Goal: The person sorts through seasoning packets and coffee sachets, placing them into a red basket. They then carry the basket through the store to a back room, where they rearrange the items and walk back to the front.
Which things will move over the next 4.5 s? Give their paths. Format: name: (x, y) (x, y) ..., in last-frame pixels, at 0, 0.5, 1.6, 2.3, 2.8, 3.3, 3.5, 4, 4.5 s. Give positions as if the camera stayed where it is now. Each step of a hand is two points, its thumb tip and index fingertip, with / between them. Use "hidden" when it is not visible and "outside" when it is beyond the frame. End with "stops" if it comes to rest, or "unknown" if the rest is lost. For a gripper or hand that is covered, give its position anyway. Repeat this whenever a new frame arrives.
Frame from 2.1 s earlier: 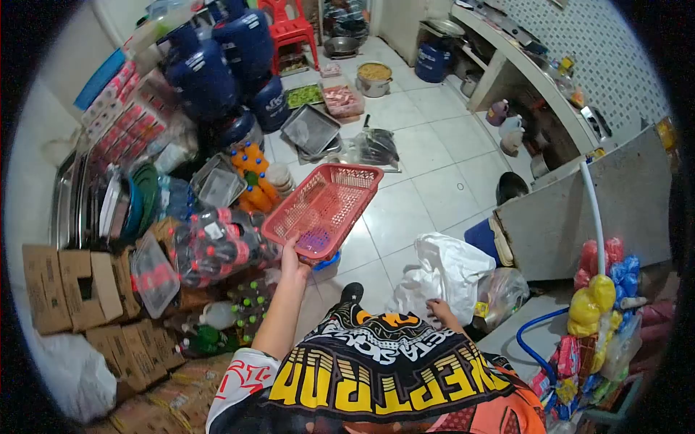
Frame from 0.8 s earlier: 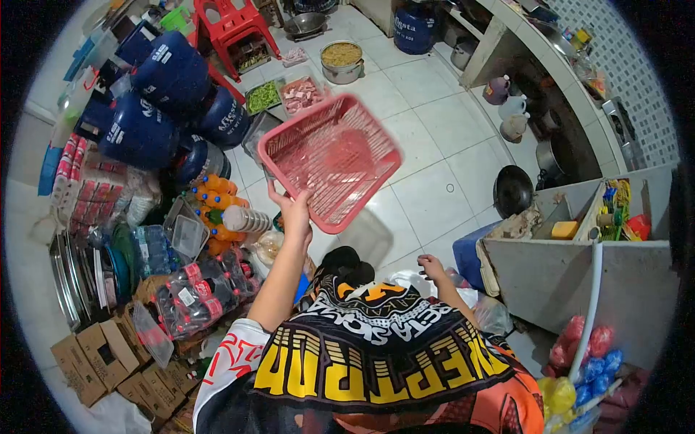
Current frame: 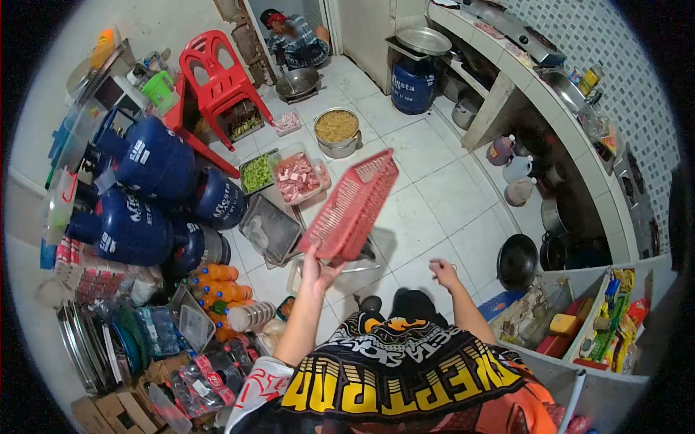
red plastic basket: (351, 206) (363, 150) (320, 86) (328, 48) (342, 50) (342, 46) (341, 45) (332, 41) (327, 41)
left hand: (320, 241)/(327, 239) (363, 175)/(369, 177) (321, 93)/(327, 99) (333, 63)/(318, 67) (331, 64)/(317, 64) (325, 65)/(313, 65) (324, 64)/(312, 64) (315, 66)/(304, 68) (304, 63)/(290, 70)
right hand: (430, 265)/(429, 264) (475, 221)/(474, 224) (424, 103)/(424, 106) (374, 49)/(371, 57) (353, 34)/(349, 37) (356, 29)/(352, 31) (355, 28)/(351, 30) (345, 18)/(338, 23) (340, 18)/(333, 24)

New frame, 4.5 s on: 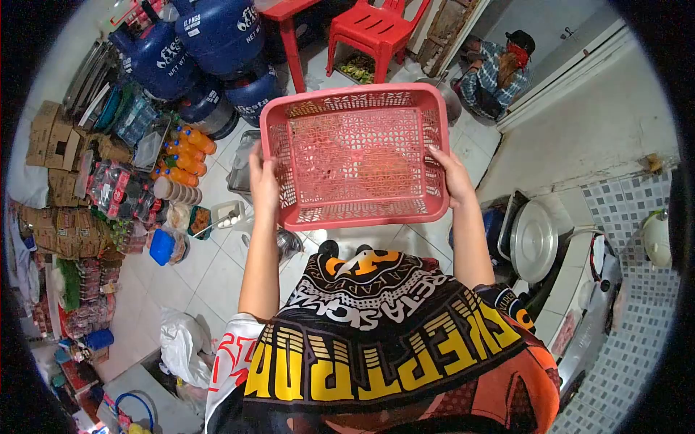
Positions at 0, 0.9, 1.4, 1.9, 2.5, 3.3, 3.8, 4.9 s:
red plastic basket: (355, 156) (302, 151) (280, 165) (266, 157) (260, 157) (264, 149) (244, 165) (216, 170)
left hand: (271, 158)/(263, 142) (335, 208)/(325, 190) (303, 213)/(302, 198) (285, 207)/(284, 192) (277, 203)/(280, 188) (305, 172)/(301, 159) (283, 189)/(277, 178) (250, 199)/(246, 184)
right hand: (433, 148)/(426, 138) (371, 149)/(357, 150) (350, 150)/(339, 153) (336, 145)/(326, 149) (328, 147)/(316, 155) (327, 117)/(316, 125) (304, 121)/(296, 129) (276, 124)/(269, 132)

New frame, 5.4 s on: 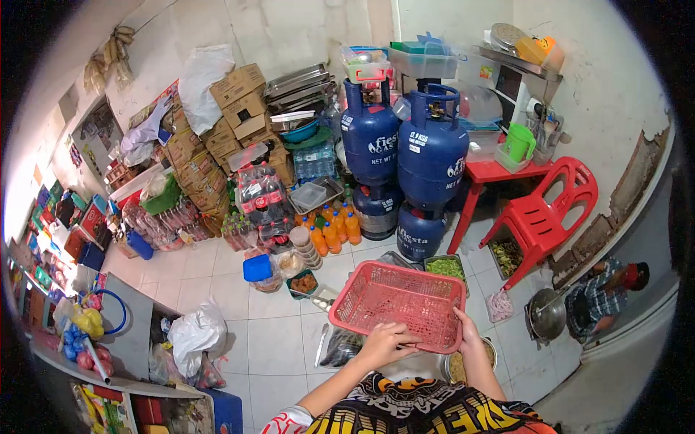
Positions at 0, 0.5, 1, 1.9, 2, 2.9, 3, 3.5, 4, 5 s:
red plastic basket: (400, 305) (411, 310) (416, 311) (327, 352) (302, 356) (202, 278) (204, 265) (220, 228) (229, 207) (236, 190)
left hand: (415, 351)/(417, 340) (424, 352)/(427, 342) (396, 320)/(385, 300) (292, 384)/(291, 379) (267, 388)/(267, 384) (174, 305)/(182, 309) (173, 289)/(180, 289) (198, 236)/(200, 237) (212, 210)/(214, 209) (213, 197)/(215, 195)
right hand: (455, 308)/(445, 306) (463, 314)/(452, 312) (465, 317)/(457, 315) (357, 343)/(359, 336) (330, 350)/(333, 347) (215, 262)/(220, 259) (217, 249)/(222, 247) (236, 214)/(240, 218) (248, 200)/(249, 204) (257, 178)/(262, 181)

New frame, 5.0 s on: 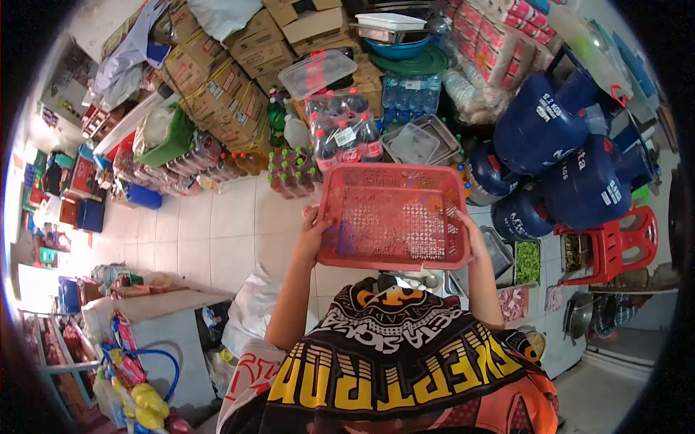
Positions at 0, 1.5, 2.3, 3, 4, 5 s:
red plastic basket: (393, 216) (331, 220) (263, 230) (363, 196) (408, 174) (481, 241)
left hand: (327, 220)/(325, 208) (273, 246)/(261, 230) (249, 256)/(233, 238) (304, 233)/(281, 204) (378, 192)/(381, 163) (425, 212)/(438, 190)
right hand: (459, 213)/(451, 204) (416, 194)/(405, 184) (455, 193)/(441, 184) (506, 205)/(475, 188) (498, 246)/(490, 239) (506, 310)/(502, 298)

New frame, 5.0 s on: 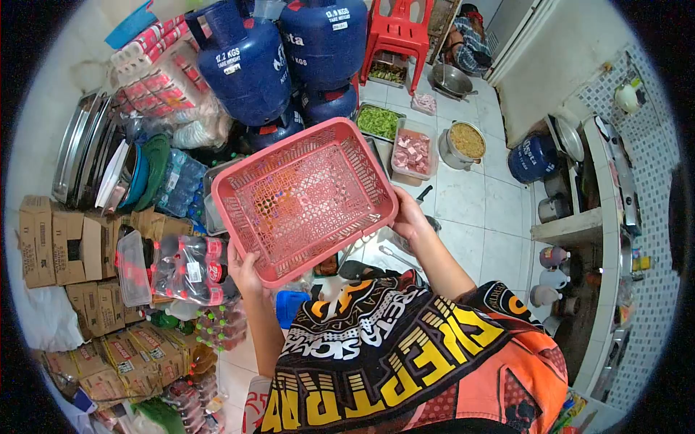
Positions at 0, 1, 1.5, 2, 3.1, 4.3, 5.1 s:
red plastic basket: (304, 200) (328, 189) (324, 188) (324, 186) (228, 284) outside outside
left hand: (255, 253)/(239, 231) (277, 234)/(260, 208) (276, 231)/(260, 208) (276, 229)/(260, 207) (234, 332)/(211, 330) outside outside
right hand: (392, 185)/(377, 186) (411, 180)/(399, 181) (406, 178)/(394, 179) (402, 175)/(391, 174) (312, 195)/(307, 199) (213, 401)/(218, 404) outside

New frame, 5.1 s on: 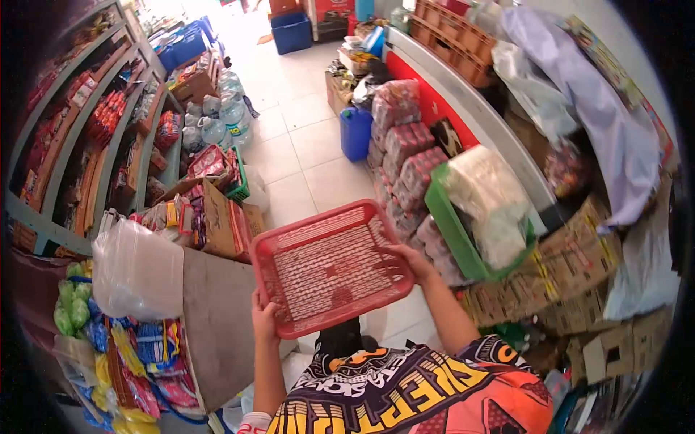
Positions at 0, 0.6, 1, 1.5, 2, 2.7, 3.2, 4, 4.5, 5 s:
red plastic basket: (331, 267) (331, 69) (265, 47) (258, 30) outside outside outside (482, 9) (483, 5) (486, 1)
left hand: (277, 305)/(267, 284) (293, 74)/(289, 70) (246, 54)/(245, 56) (254, 32)/(245, 33) outside outside outside (482, 6)/(482, 4) (478, 4)/(481, 2) outside
right hand: (391, 248)/(379, 246) (379, 70)/(370, 73) (316, 31)/(318, 32) (320, 22)/(322, 23) (335, 5)/(335, 7) (391, 9)/(393, 13) (434, 2)/(435, 4) (493, 22)/(494, 25) (483, 39)/(484, 42) (497, 29)/(498, 31)

